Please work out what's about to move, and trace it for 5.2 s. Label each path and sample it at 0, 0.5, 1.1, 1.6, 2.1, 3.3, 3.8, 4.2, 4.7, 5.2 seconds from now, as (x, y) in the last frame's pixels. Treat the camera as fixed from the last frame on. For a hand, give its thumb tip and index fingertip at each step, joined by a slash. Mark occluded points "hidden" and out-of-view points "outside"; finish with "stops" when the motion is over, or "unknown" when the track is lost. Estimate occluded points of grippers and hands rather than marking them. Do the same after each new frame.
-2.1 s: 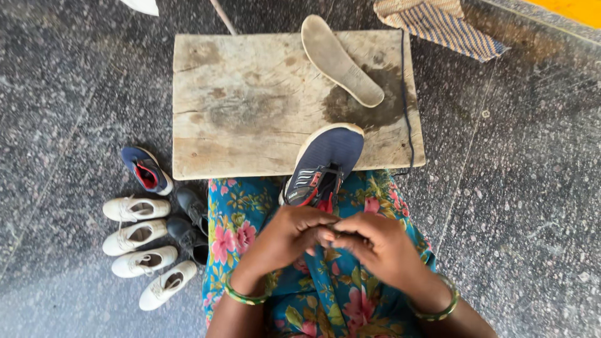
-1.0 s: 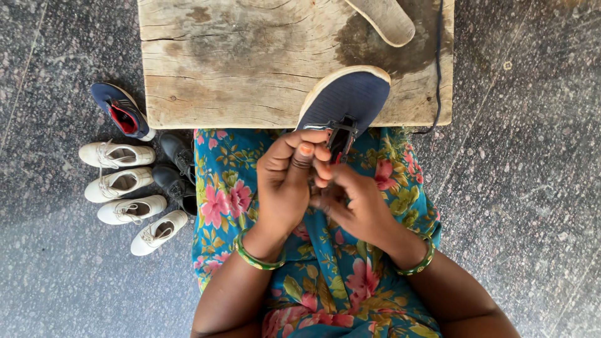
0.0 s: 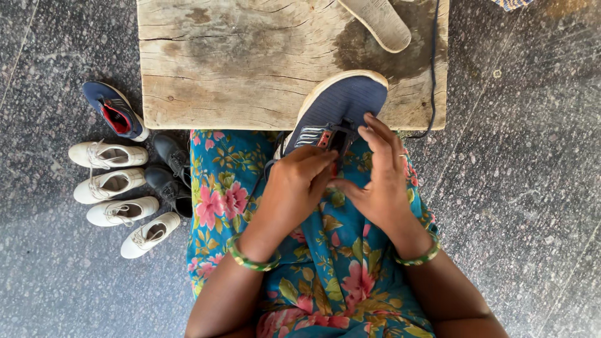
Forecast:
navy sneaker with red lining: (333, 127) (342, 118) (346, 114) (345, 116) (354, 116) (347, 121) (362, 135) (363, 139) (362, 129) (347, 139)
dark navy shoelace: (340, 150) (343, 138) (348, 127) (349, 135) (391, 128) (359, 140) (480, 185) (472, 204) (366, 148) (356, 146)
left hand: (328, 170)/(334, 153) (331, 147)/(334, 135) (341, 145)/(340, 138) (340, 143)/(345, 135) (339, 156)/(349, 125) (354, 173)/(348, 160) (360, 158)/(353, 141) (361, 162)/(351, 155) (371, 167)/(357, 146) (311, 166)/(303, 157)
right hand: (332, 180)/(360, 132) (352, 166)/(361, 133) (353, 164)/(365, 136) (357, 146)/(359, 138) (429, 127)/(430, 123) (382, 148)/(382, 151) outside/(595, 201) outside (377, 151)/(385, 141) (354, 159)/(360, 146)

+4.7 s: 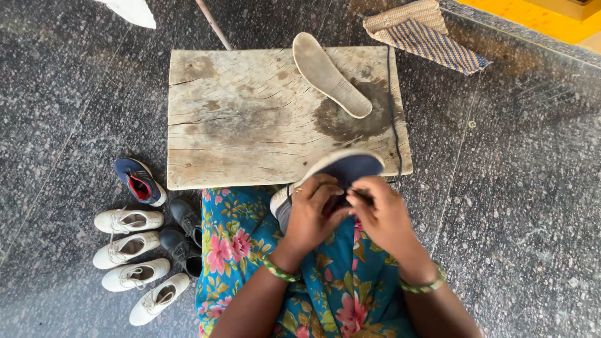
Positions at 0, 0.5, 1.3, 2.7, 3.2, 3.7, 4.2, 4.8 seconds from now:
navy sneaker with red lining: (333, 178) (326, 188) (310, 183) (298, 149) (298, 156) (298, 154) (298, 153) (310, 144)
dark navy shoelace: (345, 194) (337, 193) (236, 206) (320, 153) (325, 160) (324, 158) (326, 153) (326, 151)
left hand: (350, 210)/(336, 193) (302, 213)/(294, 205) (211, 222)/(204, 213) (318, 150)/(316, 142) (320, 156)/(317, 155) (318, 157)/(317, 158) (322, 151)/(318, 150) (311, 137)/(309, 132)
right hand: (354, 197)/(359, 188) (337, 204)/(339, 194) (331, 162)/(345, 160) (337, 152)/(322, 142) (332, 154)/(319, 145) (330, 154)/(321, 147) (332, 151)/(327, 140) (336, 143)/(332, 136)

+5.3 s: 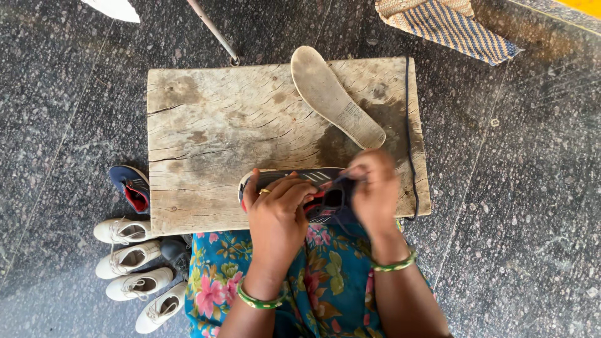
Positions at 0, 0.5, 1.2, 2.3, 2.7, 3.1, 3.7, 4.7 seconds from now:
navy sneaker with red lining: (315, 192) (323, 204) (320, 207) (296, 252) outside stops
dark navy shoelace: (336, 186) (428, 217) (348, 182) (322, 273) (312, 313) (296, 279) (337, 283) (337, 245)
left hand: (299, 195)/(312, 190) (298, 191)/(308, 189) (313, 192)/(323, 190) (304, 193)/(310, 182) (318, 281)/(329, 279) outside outside outside/(201, 318)
right hand: (366, 170)/(359, 164) outside (350, 179)/(347, 175) outside/(325, 337) outside (347, 245)/(356, 237) (367, 285)/(366, 278) (449, 170)/(448, 166)

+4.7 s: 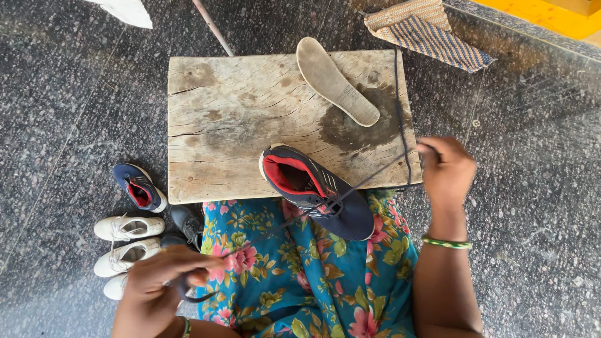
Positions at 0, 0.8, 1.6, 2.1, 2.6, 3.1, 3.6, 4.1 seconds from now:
dark navy shoelace: (333, 200) (360, 192) (328, 202) (322, 204) (323, 203) (321, 207) (334, 200) (353, 202)
left hand: (184, 282)/(214, 257) (212, 296)/(220, 265) (327, 220)/(316, 214) (312, 213)/(307, 210) (310, 215)/(304, 211) (310, 218)/(302, 214) (267, 238)/(258, 247) (261, 242)/(256, 235)
right hand: (425, 143)/(423, 138) (502, 179)/(509, 176) (342, 205)/(339, 193) (347, 191)/(335, 188) (349, 180)/(338, 175) (338, 174)/(326, 171) (406, 145)/(408, 134) (579, 139)/(571, 136)

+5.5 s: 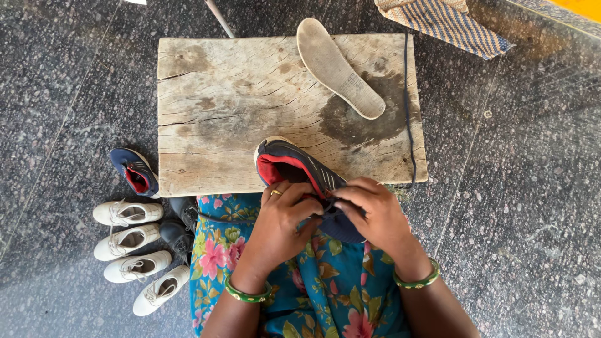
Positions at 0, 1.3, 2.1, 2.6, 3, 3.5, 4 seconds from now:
navy sneaker with red lining: (310, 183) (301, 184) (301, 184) (299, 184) (296, 182) (304, 186) (306, 190)
dark navy shoelace: (327, 208) (323, 207) (319, 203) (316, 206) (316, 206) (319, 216) (315, 218)
left hand: (316, 224)/(319, 211) (328, 220)/(323, 207) (330, 213)/(330, 204) (325, 210)/(309, 207) (325, 211)/(309, 202) (314, 218)/(304, 200) (304, 213)/(305, 206)
right hand: (338, 205)/(337, 195) (332, 196)/(329, 190) (336, 195)/(326, 192) (334, 196)/(323, 194) (326, 187)/(317, 188) (323, 231)/(335, 223) (317, 231)/(328, 222)

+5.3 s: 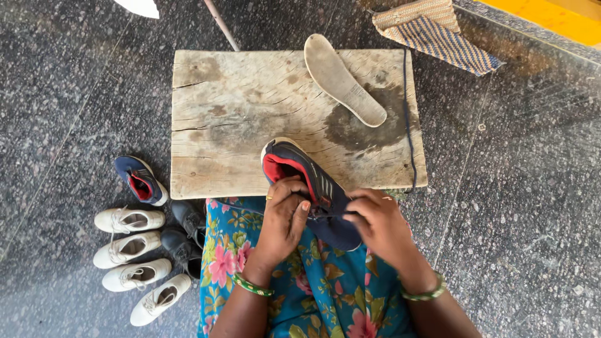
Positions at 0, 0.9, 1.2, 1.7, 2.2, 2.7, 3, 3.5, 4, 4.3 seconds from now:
navy sneaker with red lining: (315, 192) (308, 196) (308, 196) (309, 187) stops
dark navy shoelace: (331, 215) (425, 208) (324, 211) (337, 239) (335, 230) (336, 229) (333, 228) stops
left hand: (310, 202)/(308, 206) (330, 258)/(331, 244) (333, 289)/(332, 286) (315, 204)/(308, 198) (320, 208)/(320, 204) (316, 208)/(317, 198) (317, 211)/(319, 199) (319, 211)/(321, 206) (313, 204)/(309, 199) (309, 201)/(307, 197)
right hand: (347, 217)/(349, 205) (582, 243)/(579, 233) (545, 241)/(538, 232) (346, 235)/(348, 231) (337, 208)/(338, 202) (335, 204)/(335, 199) (330, 203)/(332, 198) (329, 202)/(337, 198) (335, 187)/(315, 179) (327, 188)/(312, 186)

